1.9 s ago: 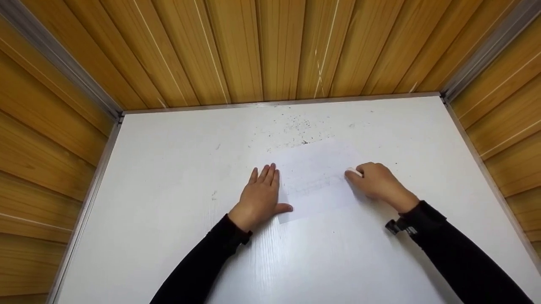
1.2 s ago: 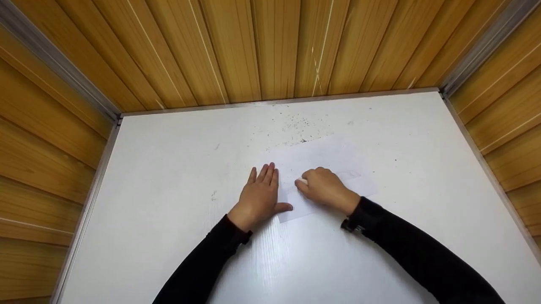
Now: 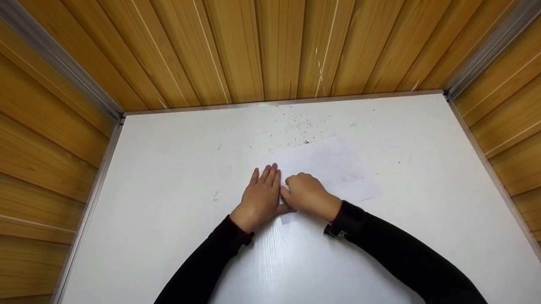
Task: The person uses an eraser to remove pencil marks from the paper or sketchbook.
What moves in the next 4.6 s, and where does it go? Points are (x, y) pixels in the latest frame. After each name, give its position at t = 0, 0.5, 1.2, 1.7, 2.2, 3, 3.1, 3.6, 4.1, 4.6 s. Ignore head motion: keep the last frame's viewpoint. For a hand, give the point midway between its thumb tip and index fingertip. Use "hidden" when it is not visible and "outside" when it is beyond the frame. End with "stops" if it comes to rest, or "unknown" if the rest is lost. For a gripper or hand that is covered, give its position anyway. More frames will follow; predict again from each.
small white eraser: (286, 186) (344, 172) (313, 178) (295, 185) (362, 166) (293, 189) (289, 190) (329, 178) (360, 167) (296, 189)
right hand: (293, 193) (344, 181) (315, 187) (303, 194) (363, 173) (298, 198) (295, 200) (333, 186) (363, 177) (302, 197)

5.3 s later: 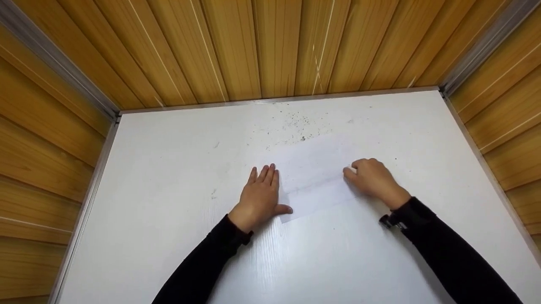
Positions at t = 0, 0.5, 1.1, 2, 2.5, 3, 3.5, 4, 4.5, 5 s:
small white eraser: (352, 169) (324, 179) (303, 186) (309, 182) (309, 184) (365, 169) (311, 179) (310, 177) (364, 165) (319, 171)
right hand: (351, 177) (328, 188) (311, 193) (312, 191) (313, 190) (368, 177) (315, 188) (317, 187) (370, 175) (324, 180)

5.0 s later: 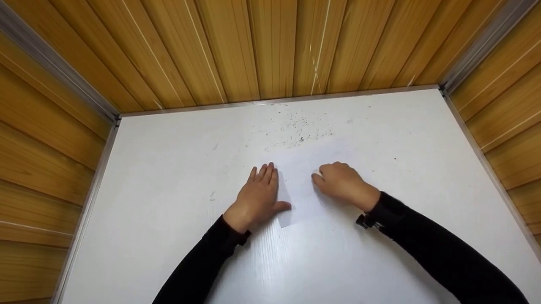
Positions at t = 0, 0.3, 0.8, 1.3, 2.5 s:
small white eraser: (318, 172) (283, 183) (345, 166) (349, 167) hidden
right hand: (322, 181) (293, 193) (349, 175) (354, 176) unknown

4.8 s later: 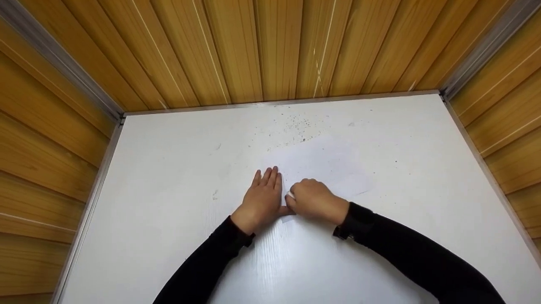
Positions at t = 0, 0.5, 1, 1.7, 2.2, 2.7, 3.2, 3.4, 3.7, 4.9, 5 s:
small white eraser: (290, 194) (354, 171) (337, 177) (296, 188) (362, 171) (315, 184) (290, 193) (310, 185) (361, 171) (323, 182) (344, 174)
right hand: (299, 203) (356, 182) (343, 186) (305, 197) (365, 180) (321, 194) (299, 202) (319, 194) (362, 179) (331, 189) (348, 181)

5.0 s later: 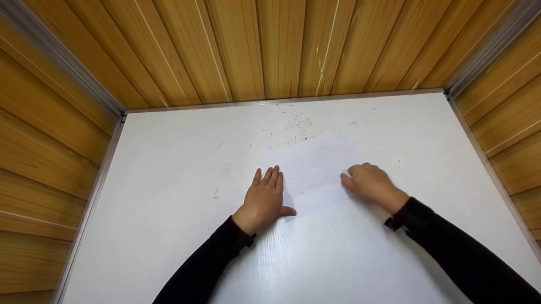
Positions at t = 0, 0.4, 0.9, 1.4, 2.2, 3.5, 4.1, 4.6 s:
small white eraser: (347, 173) (365, 168) (296, 186) (320, 174) (344, 166) (361, 156) (285, 174) (332, 155)
left hand: (292, 196) (292, 196) (292, 195) (292, 196) (290, 189) (285, 190) stops
right hand: (350, 180) (368, 179) (306, 195) (329, 183) (348, 175) (364, 165) (294, 183) (336, 161)

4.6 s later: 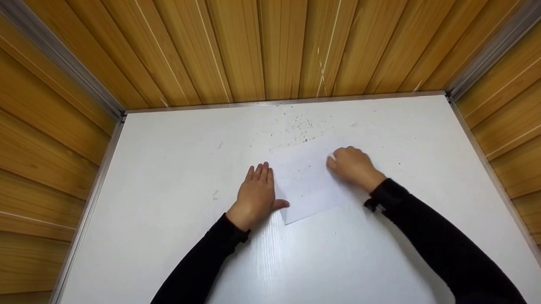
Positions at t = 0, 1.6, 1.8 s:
small white eraser: (332, 157) (348, 143) (350, 143)
right hand: (337, 163) (352, 149) (357, 148)

